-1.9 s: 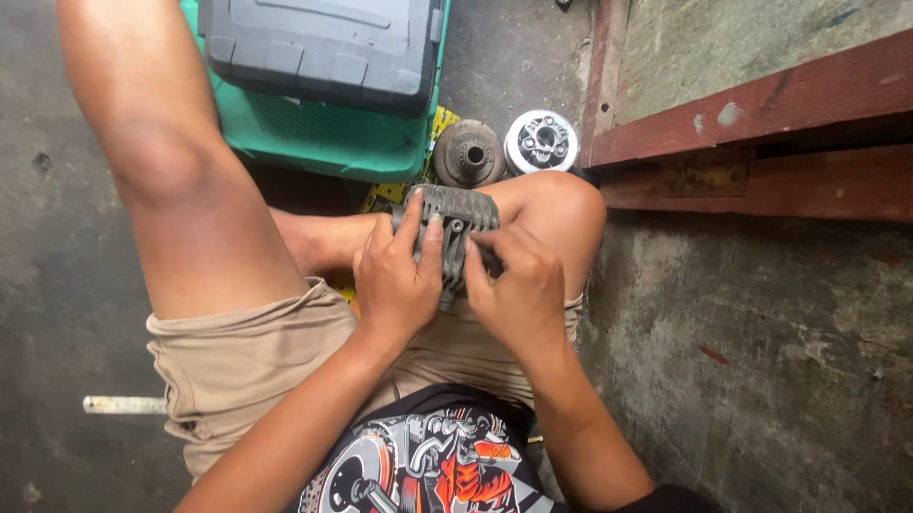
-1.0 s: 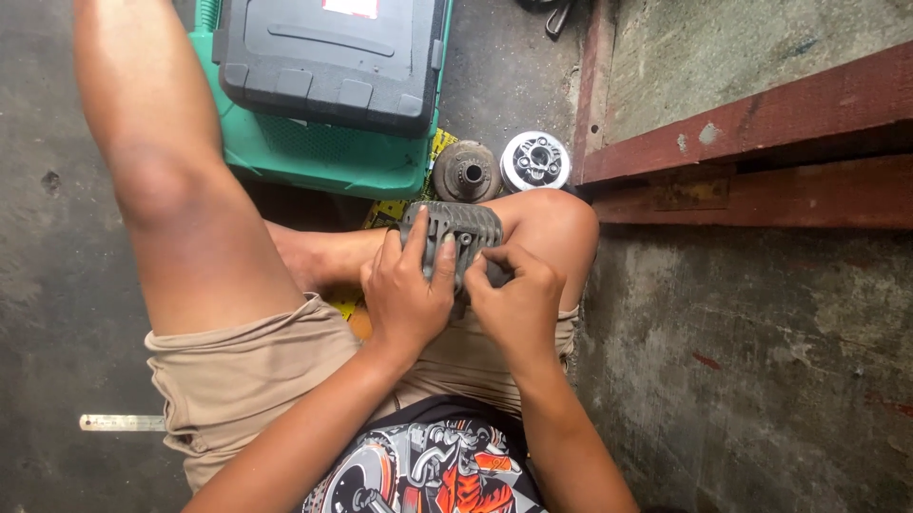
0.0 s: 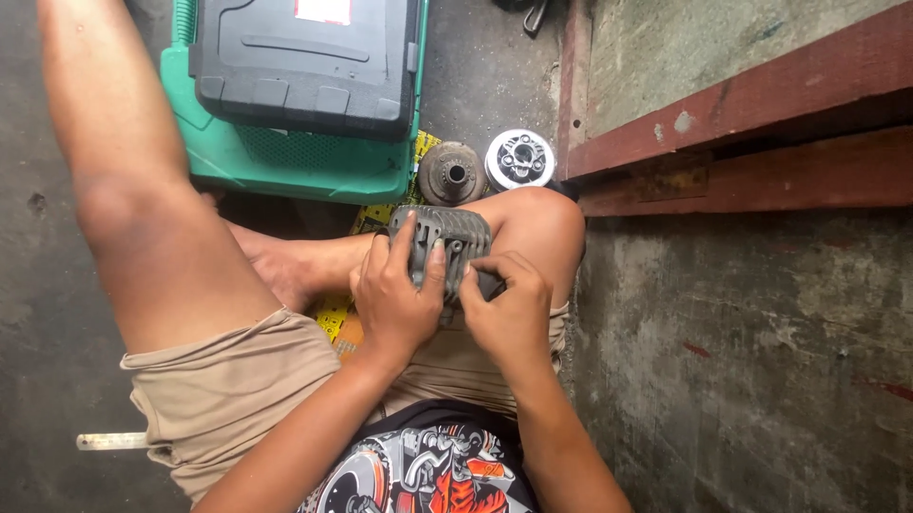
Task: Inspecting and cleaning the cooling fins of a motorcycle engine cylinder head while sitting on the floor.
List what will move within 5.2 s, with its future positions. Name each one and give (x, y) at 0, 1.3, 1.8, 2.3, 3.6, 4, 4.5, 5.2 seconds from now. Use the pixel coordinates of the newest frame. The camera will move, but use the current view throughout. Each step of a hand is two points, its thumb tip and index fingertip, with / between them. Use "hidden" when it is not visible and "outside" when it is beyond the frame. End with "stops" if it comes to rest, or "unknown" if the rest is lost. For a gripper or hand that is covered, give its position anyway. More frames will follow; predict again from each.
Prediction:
gray finned engine cylinder: (441, 262) (433, 257) (430, 255) (425, 252) (430, 237) (431, 250) stops
folded dark sandpaper piece: (486, 281) (481, 264) (466, 265) (452, 276) (468, 242) (465, 263) (462, 252) (467, 243)
left hand: (442, 249)/(415, 216) (432, 245)/(406, 219) (427, 245)/(401, 217) (409, 239)/(396, 214) (436, 231)/(396, 207) (428, 239)/(395, 220) stops
right hand: (470, 270)/(468, 267) (462, 257)/(461, 255) (449, 250)/(447, 243) (439, 279)/(430, 254) (452, 236)/(455, 226) (450, 266)/(449, 254) (452, 253)/(452, 245) (455, 241)/(455, 233)

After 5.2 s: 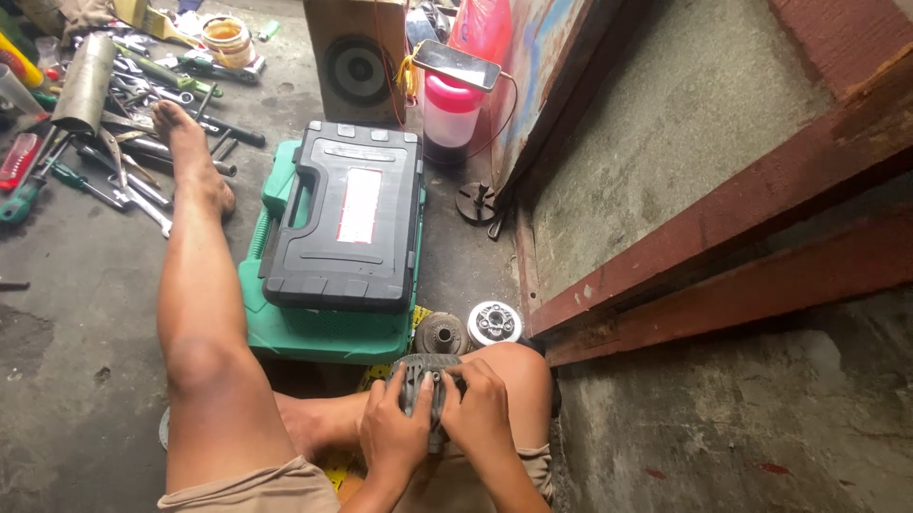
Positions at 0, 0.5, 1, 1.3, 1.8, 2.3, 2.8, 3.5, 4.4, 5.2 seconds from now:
folded dark sandpaper piece: (456, 383) (454, 393) (455, 383) (459, 379) (459, 394) (457, 379) (455, 382) (455, 375) (441, 368) (443, 368)
left hand: (428, 385)/(401, 369) (428, 381)/(400, 366) (427, 385)/(400, 368) (429, 386)/(401, 368) (432, 382)/(401, 365) (430, 381)/(400, 366) (424, 378)/(397, 364) (427, 381)/(398, 366) (414, 369)/(397, 358) (418, 370)/(399, 357)
right hand: (447, 382)/(447, 376) (446, 394)/(446, 390) (448, 378)/(447, 371) (448, 377)/(450, 362) (446, 389)/(450, 384) (444, 377)/(451, 364) (443, 380)/(449, 373) (444, 375)/(449, 367) (433, 362)/(433, 359) (435, 363)/(436, 362)

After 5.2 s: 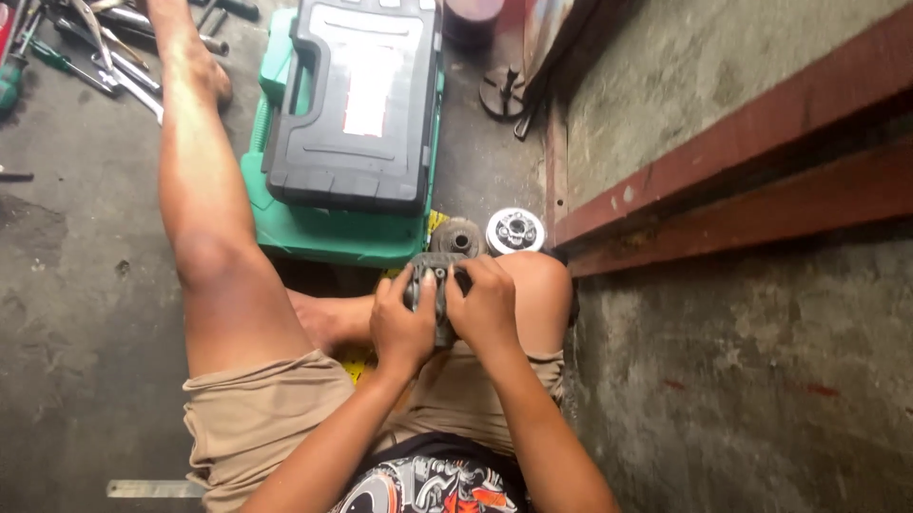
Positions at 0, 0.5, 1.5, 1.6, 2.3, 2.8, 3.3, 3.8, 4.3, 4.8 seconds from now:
gray finned engine cylinder: (435, 294) (437, 293) (441, 295) (441, 295) (440, 301) (444, 303) (443, 301) (416, 296) stops
folded dark sandpaper piece: (461, 279) (462, 302) (464, 300) (465, 302) (463, 324) (475, 325) (470, 362) (486, 320) (495, 309) (504, 299)
left hand: (434, 282)/(414, 269) (432, 278)/(412, 262) (440, 281)/(415, 263) (441, 282)/(415, 264) (435, 289)/(416, 267) (441, 295)/(420, 270) (437, 288)/(419, 266) (397, 278)/(401, 266) stops
right hand: (452, 274)/(453, 274) (450, 297)/(452, 291) (457, 290)/(459, 286) (458, 294)/(460, 291) (457, 325)/(453, 317) (466, 329)/(461, 325) (472, 346)/(465, 349) (490, 318)/(484, 314) (501, 304)/(496, 299) (509, 292)/(503, 288)

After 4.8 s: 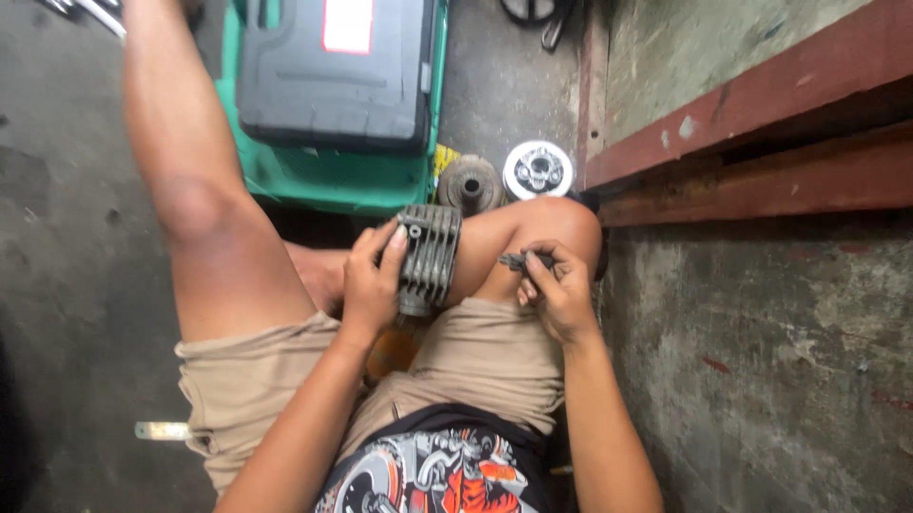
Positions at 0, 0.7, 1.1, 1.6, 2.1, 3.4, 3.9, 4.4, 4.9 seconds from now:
folded dark sandpaper piece: (524, 262) (523, 261) (520, 259) (520, 258) (522, 260) (517, 265) (513, 263) (479, 286) (469, 295)
left hand: (401, 237)/(405, 219) (397, 231)/(402, 216) (397, 229)/(401, 213) (405, 224)/(405, 208) (407, 226)/(406, 212) (378, 225)/(404, 215) (385, 226)/(407, 208) (378, 230)/(406, 212) (414, 228)/(408, 219)
right hand: (530, 255)/(523, 248) (530, 255)/(523, 248) (528, 252)/(520, 246) (528, 253)/(520, 245) (531, 253)/(524, 247) (516, 264)/(515, 255) (503, 262)/(503, 251) (468, 287)/(466, 279) (453, 288)/(446, 284)

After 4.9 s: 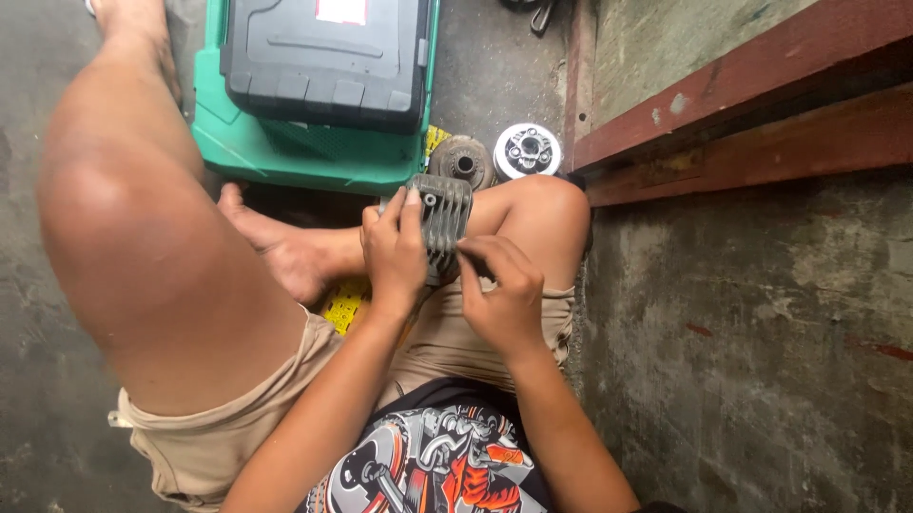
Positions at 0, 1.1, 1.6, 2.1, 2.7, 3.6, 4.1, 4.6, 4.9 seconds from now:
gray finned engine cylinder: (435, 228) (438, 215) (438, 211) (433, 209) (439, 219) (451, 225) (446, 235) (415, 241) (401, 231)
folded dark sandpaper piece: (475, 259) (479, 254) (477, 253) (473, 237) (465, 264) (477, 273) (484, 283) (455, 288) (429, 281)
left hand: (415, 199)/(407, 192) (430, 190)/(407, 183) (428, 189)/(406, 183) (425, 183)/(403, 180) (430, 181)/(410, 182) (447, 203)/(417, 193) (271, 197)/(273, 205) (401, 259)/(390, 253) (382, 232)/(367, 216)
right hand: (459, 253)/(453, 248) (469, 247)/(469, 241) (468, 248)/(468, 243) (464, 231)/(461, 222) (448, 263)/(444, 239) (464, 270)/(463, 250) (465, 283)/(463, 262) (444, 294)/(442, 277) (415, 288)/(420, 275)

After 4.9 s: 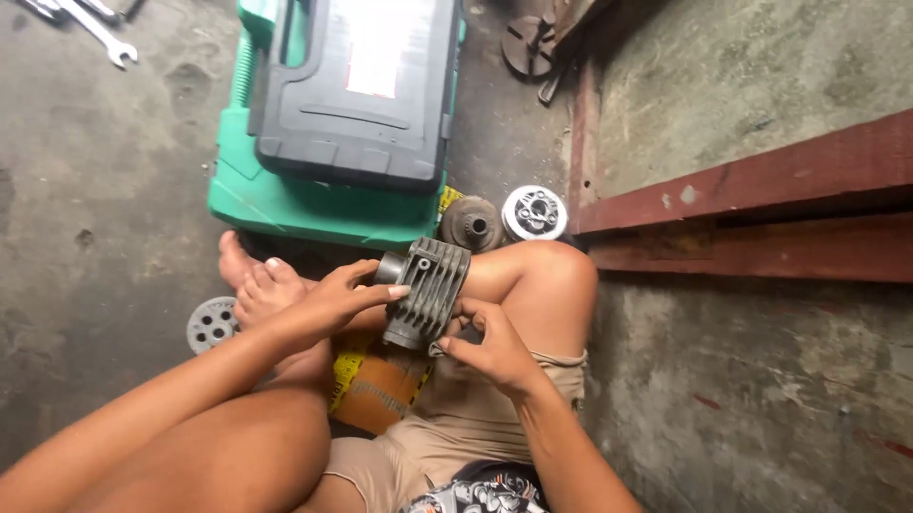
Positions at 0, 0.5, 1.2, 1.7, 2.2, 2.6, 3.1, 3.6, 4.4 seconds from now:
gray finned engine cylinder: (425, 291) (397, 301) (384, 301) (392, 307) stops
folded dark sandpaper piece: (452, 341) (417, 368) (461, 303) (458, 311) (460, 309) (447, 309) hidden hidden hidden
left hand: (410, 295)/(389, 270) (391, 291)/(373, 281) (391, 293)/(367, 277) (389, 282)/(369, 281) (381, 274)/(366, 279) (382, 275)/(365, 278) (385, 275)/(368, 278) (386, 275)/(367, 279) (387, 267)/(365, 284)
right hand: (439, 348)/(443, 334) (406, 368)/(413, 354) (453, 307)/(450, 298) (444, 310)/(443, 304) (445, 309)/(446, 301) (432, 305)/(429, 301) (424, 297)/(413, 316) (432, 293)/(421, 317) (440, 286)/(427, 308)

